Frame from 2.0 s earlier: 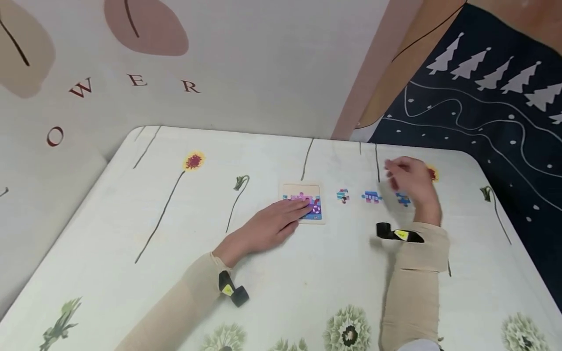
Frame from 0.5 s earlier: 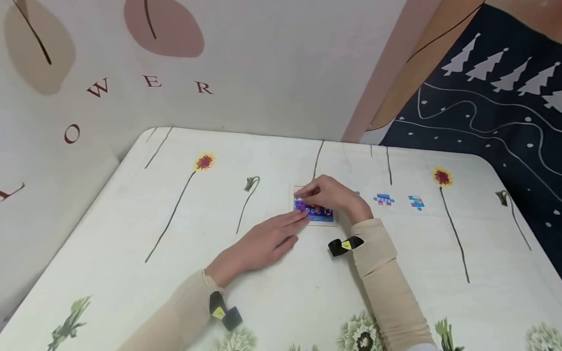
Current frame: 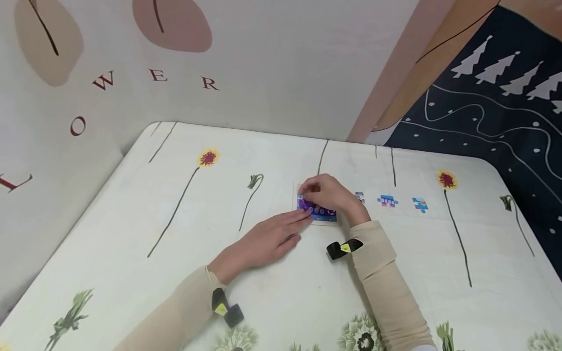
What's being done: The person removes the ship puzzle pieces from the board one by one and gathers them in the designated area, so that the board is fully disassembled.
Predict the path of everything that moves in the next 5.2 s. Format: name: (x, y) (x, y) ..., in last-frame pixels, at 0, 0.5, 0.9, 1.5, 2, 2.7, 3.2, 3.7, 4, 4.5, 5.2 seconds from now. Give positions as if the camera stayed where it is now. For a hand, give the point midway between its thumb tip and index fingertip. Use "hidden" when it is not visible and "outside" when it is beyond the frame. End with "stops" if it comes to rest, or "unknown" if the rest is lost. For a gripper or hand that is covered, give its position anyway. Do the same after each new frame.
purple and light blue puzzle piece: (303, 202) (303, 201) (303, 201) (304, 202) (303, 202) (315, 195) (343, 200) (362, 219) stops
right hand: (294, 195) (295, 196) (296, 198) (297, 198) (298, 198) (309, 190) (340, 196) (359, 215) (358, 214) (357, 214) (344, 204)

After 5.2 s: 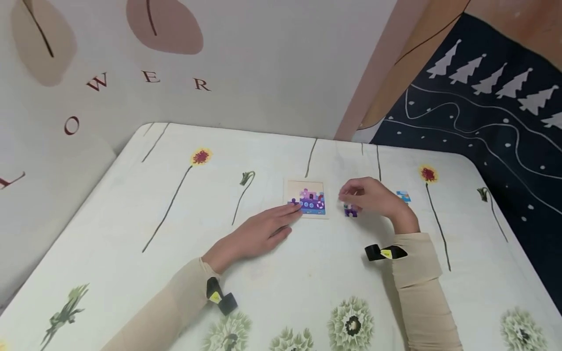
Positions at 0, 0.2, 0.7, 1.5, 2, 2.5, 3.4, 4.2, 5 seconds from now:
right hand: (332, 198) (312, 196) (299, 196) (298, 194) (298, 194) (299, 194) (298, 194) stops

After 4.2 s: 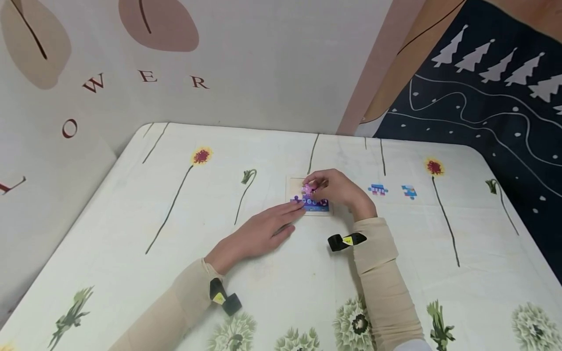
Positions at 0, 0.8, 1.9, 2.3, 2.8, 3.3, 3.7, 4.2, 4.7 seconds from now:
pink puzzle piece: (308, 192) (308, 191) (348, 177) (381, 197) (383, 205) stops
right hand: (299, 190) (299, 187) (343, 172) (377, 193) (375, 199) stops

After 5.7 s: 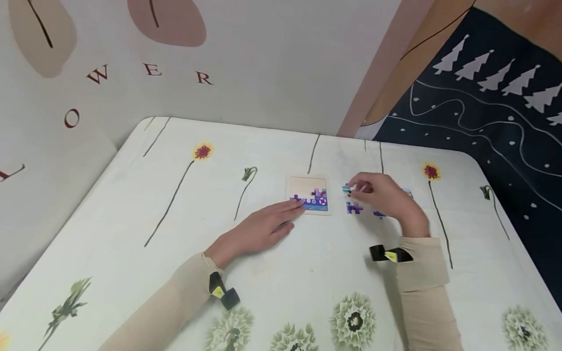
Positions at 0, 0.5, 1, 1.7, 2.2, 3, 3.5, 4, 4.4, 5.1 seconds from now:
purple and pink puzzle piece: (320, 194) (317, 194) (318, 193) (318, 194) (319, 193) (319, 192) (319, 192) (320, 191) (335, 188) (401, 209)
right hand: (341, 192) (307, 195) (308, 194) (308, 194) (309, 193) (313, 188) (316, 188) (317, 188) (334, 185) (400, 205)

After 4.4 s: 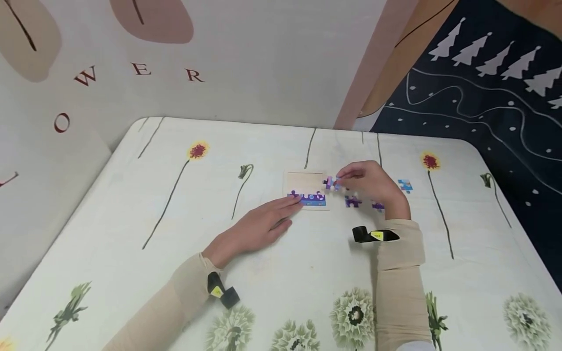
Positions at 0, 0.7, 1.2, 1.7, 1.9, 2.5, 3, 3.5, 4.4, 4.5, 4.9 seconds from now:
purple and pink puzzle piece: (332, 183) (400, 202) (411, 205) stops
right hand: (331, 180) (399, 198) (409, 200) (408, 201) (408, 202) (409, 202) (407, 200) (311, 188) (289, 191) stops

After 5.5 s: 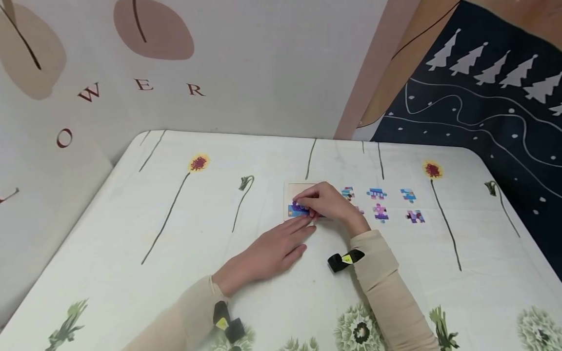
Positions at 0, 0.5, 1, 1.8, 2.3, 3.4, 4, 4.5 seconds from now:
blue and purple corner puzzle piece: (295, 210) (296, 209) (296, 208) (302, 200) (334, 210) (356, 234) stops
right hand: (289, 202) (289, 201) (288, 202) (298, 192) (329, 204) (350, 228) stops

